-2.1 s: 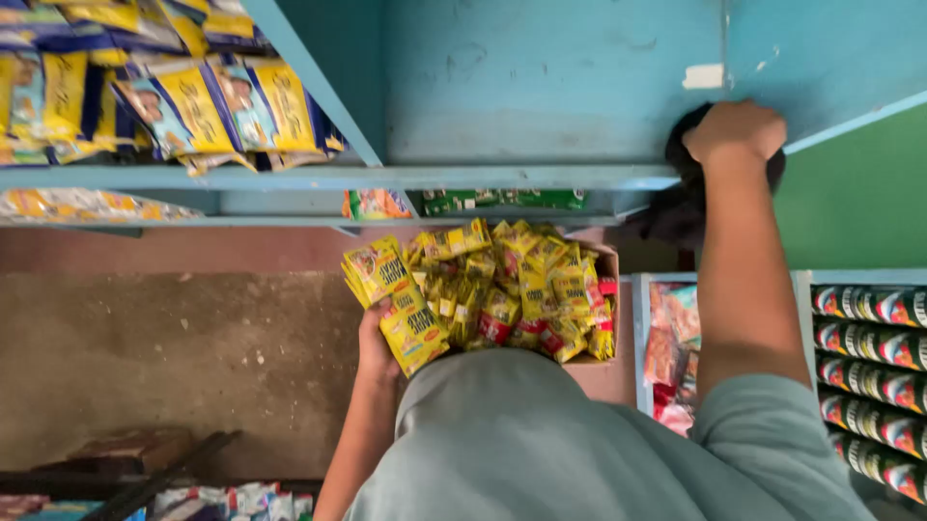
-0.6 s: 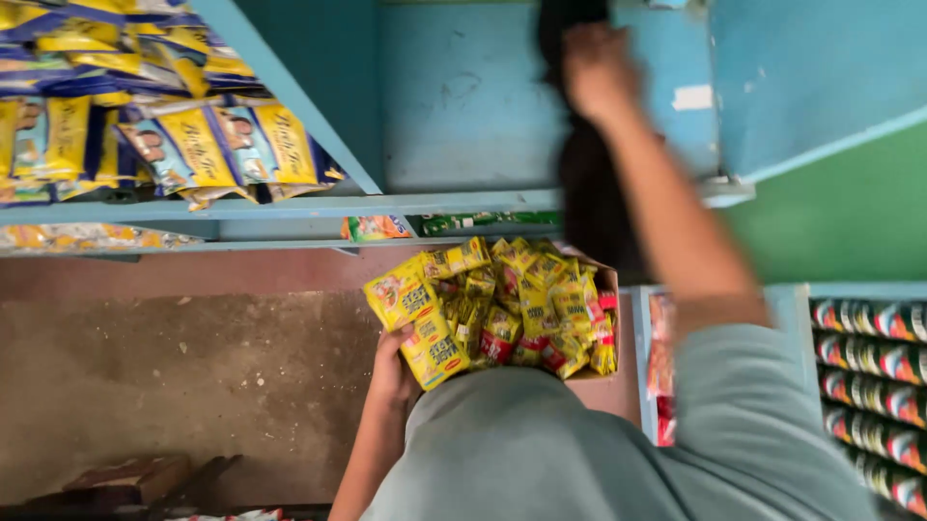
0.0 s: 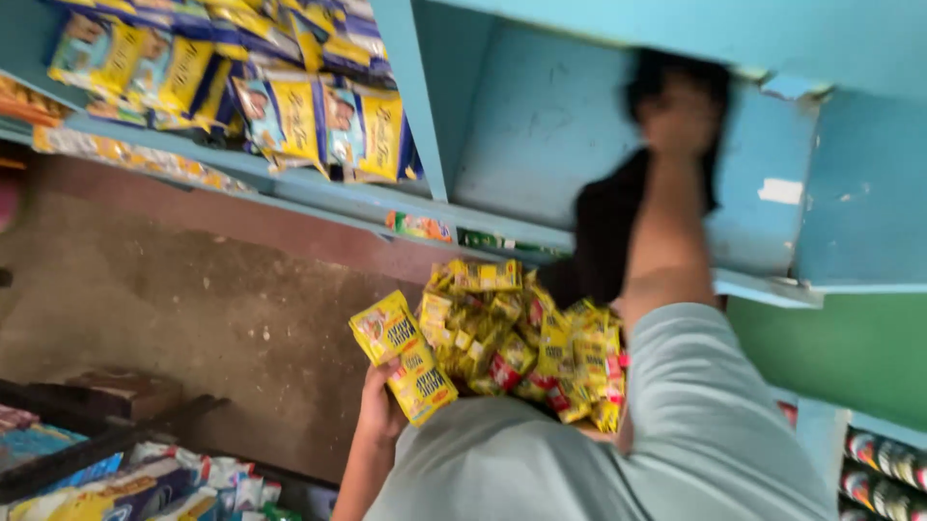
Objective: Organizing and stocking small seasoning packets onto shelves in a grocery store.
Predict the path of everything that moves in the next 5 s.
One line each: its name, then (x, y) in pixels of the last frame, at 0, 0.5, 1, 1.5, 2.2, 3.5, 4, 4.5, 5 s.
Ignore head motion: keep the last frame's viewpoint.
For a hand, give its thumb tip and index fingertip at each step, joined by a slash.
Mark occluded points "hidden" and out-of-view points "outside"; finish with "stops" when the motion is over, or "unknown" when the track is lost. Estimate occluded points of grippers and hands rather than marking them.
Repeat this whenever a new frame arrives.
black cloth: (626, 188) (731, 234) (655, 252) (501, 263) (727, 324) (500, 340) (601, 334) (621, 363) (592, 336)
bundle of yellow seasoning packets: (403, 357) (423, 366) (438, 355) (420, 366) (469, 372) (543, 276) (528, 351) (531, 371) (535, 385)
left hand: (394, 367)/(406, 345) (417, 379)/(425, 356) (434, 366)/(433, 342) (414, 374)/(420, 351) (449, 355)/(476, 359) (494, 308)/(539, 325) (499, 320)/(547, 335) (522, 359)/(523, 323) (524, 383)/(520, 324)
right hand: (656, 99)/(675, 79) (780, 159)/(823, 137) (601, 227)/(625, 231) (476, 259)/(477, 259) (745, 334)/(786, 322) (517, 372)/(530, 325) (614, 333)/(620, 315) (635, 400)/(705, 358) (600, 350)/(602, 333)

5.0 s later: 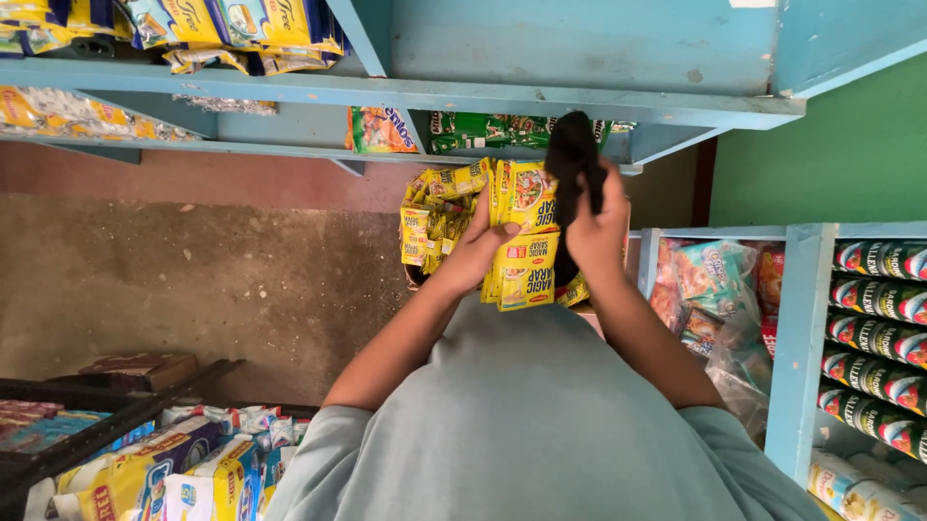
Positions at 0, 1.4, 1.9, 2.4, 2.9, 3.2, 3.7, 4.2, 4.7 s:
black cloth: (574, 166) (519, 187) (519, 184) (502, 235) (512, 254) (543, 221) (533, 224) (538, 240) (533, 236)
bundle of yellow seasoning packets: (526, 234) (515, 267) (500, 251) (475, 236) (483, 229) (499, 252) (491, 270) (447, 221) (477, 168)
left hand: (514, 233)/(500, 179) (501, 201)/(514, 198) (497, 212)/(483, 203) (451, 206)/(485, 202) (463, 208)/(505, 205) (502, 245)/(509, 234) (540, 268)/(513, 242) (482, 200)/(419, 181) (462, 177)/(445, 145)
right hand: (584, 180)/(583, 160) (539, 195)/(550, 151) (520, 187)/(546, 151) (499, 265)/(506, 224) (510, 275)/(512, 248) (551, 224)/(558, 207) (538, 236)/(548, 217) (535, 245)/(511, 227) (487, 234)/(503, 200)

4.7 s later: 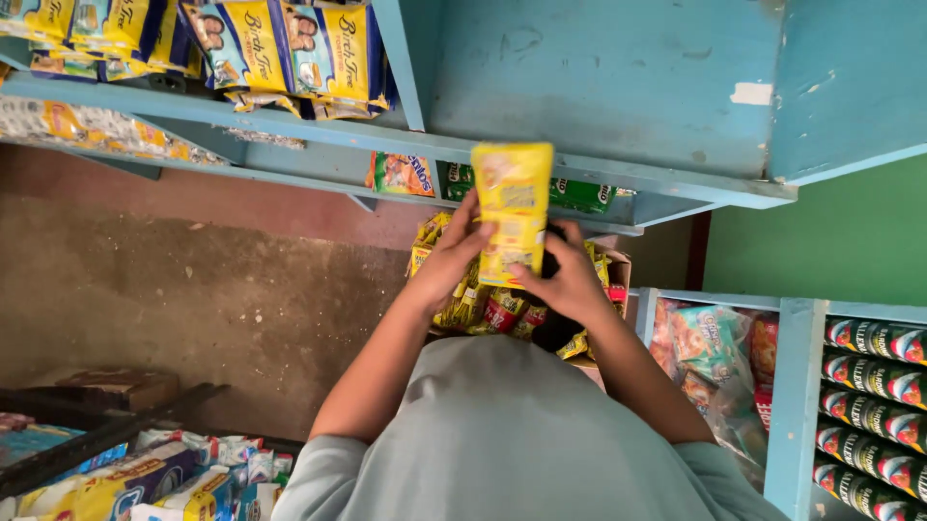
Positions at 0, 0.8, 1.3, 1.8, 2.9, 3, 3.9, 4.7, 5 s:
black cloth: (553, 282) (455, 288) (425, 289) (446, 280) (501, 283) (521, 279) (635, 323) (609, 273) (553, 256)
bundle of yellow seasoning packets: (511, 214) (546, 9) outside (437, 15) hidden hidden hidden hidden hidden
bundle of yellow seasoning packets: hidden hidden hidden hidden hidden hidden hidden (528, 273) (532, 299)
left hand: (498, 221)/(480, 188) (436, 313)/(430, 273) (405, 320)/(409, 288) (427, 304)/(431, 272) (524, 320)/(494, 288) (535, 336)/(507, 294) (496, 301)/(473, 283) (524, 280)/(520, 258) (526, 254)/(520, 249)
right hand: (510, 275)/(527, 244) (549, 55)/(544, 67) outside (618, 121)/(589, 133) (615, 329)/(658, 264) (596, 330)/(636, 260) (734, 315)/(706, 304) (605, 334)/(622, 283) (543, 286)/(555, 258)

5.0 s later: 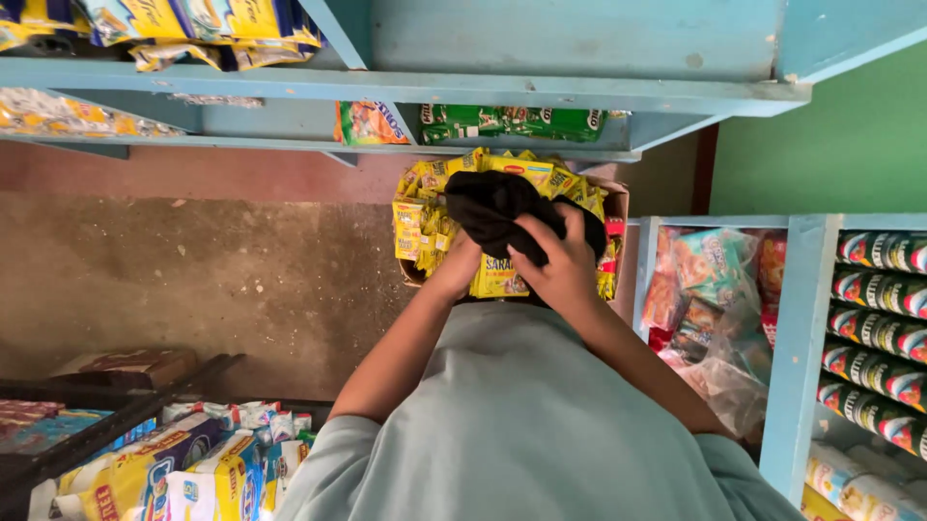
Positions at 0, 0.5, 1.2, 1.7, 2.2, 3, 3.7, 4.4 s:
black cloth: (514, 214) (538, 178) (547, 216) (534, 192) (560, 204) (542, 192) (548, 181) (560, 201)
bundle of yellow seasoning packets: (504, 260) (491, 231) (501, 256) (500, 276) (478, 237) (439, 162) (471, 180) (493, 189)
left hand: (489, 215)/(488, 208) (490, 228)/(479, 199) (487, 282)/(490, 231) (483, 305)/(500, 258) (478, 262)/(477, 236) (429, 165)/(438, 161) (455, 165)/(484, 159) (461, 192)/(470, 162)
right hand: (508, 248)/(516, 217) (537, 227)/(551, 191) (563, 244)/(566, 215) (584, 223)/(559, 212) (582, 220)/(562, 185) (547, 245)/(570, 215) (535, 223)/(553, 206) (545, 253)/(576, 201)

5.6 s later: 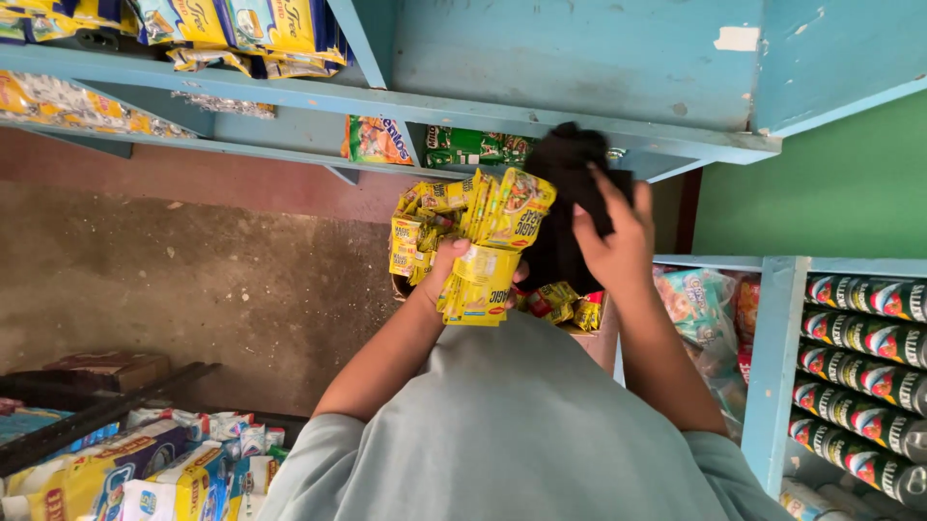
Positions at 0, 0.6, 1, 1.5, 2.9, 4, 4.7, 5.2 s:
black cloth: (571, 200) (583, 198) (592, 181) (549, 199) (548, 208) (587, 223) (578, 215) (570, 228)
bundle of yellow seasoning packets: (491, 249) (497, 231) (502, 252) (505, 263) (526, 287) (520, 274) (522, 257) (519, 253)
left hand: (454, 231)/(521, 235) (459, 234)/(521, 223) (476, 276)/(529, 238) (507, 301)/(518, 245) (522, 337)/(526, 274) (469, 268)/(492, 260) (489, 291)/(474, 220) (476, 288)/(482, 222)
right hand: (577, 210)/(590, 173) (590, 224)/(581, 186) (575, 203)/(589, 157) (527, 245)/(540, 203) (561, 253)/(557, 248) (576, 266)/(579, 235) (576, 297)/(576, 220) (569, 296)/(577, 210)

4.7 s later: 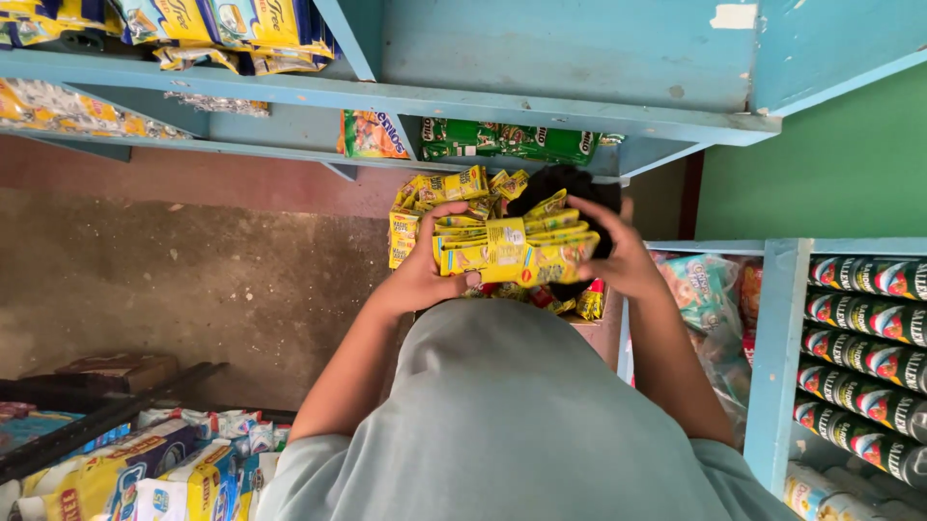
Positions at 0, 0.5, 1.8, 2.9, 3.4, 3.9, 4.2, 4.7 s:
black cloth: (568, 203) (561, 216) (513, 222) (571, 163) (591, 232) (495, 242) (454, 242) (406, 241)
bundle of yellow seasoning packets: (513, 247) (508, 243) (482, 266) (513, 219) (516, 231) (499, 151) (491, 120) outside
left hand: (479, 283)/(463, 211) (466, 280)/(469, 213) (470, 294)/(498, 241) (500, 265)/(497, 212) (474, 270)/(494, 197) (444, 261)/(454, 186) (438, 255)/(444, 208) (383, 263)/(396, 216)
right hand: (568, 285)/(567, 208) (561, 284)/(567, 197) (503, 292)/(515, 253) (543, 216)/(541, 211) (576, 242)/(578, 169) (536, 194)/(528, 184) (548, 138)/(546, 141) outside

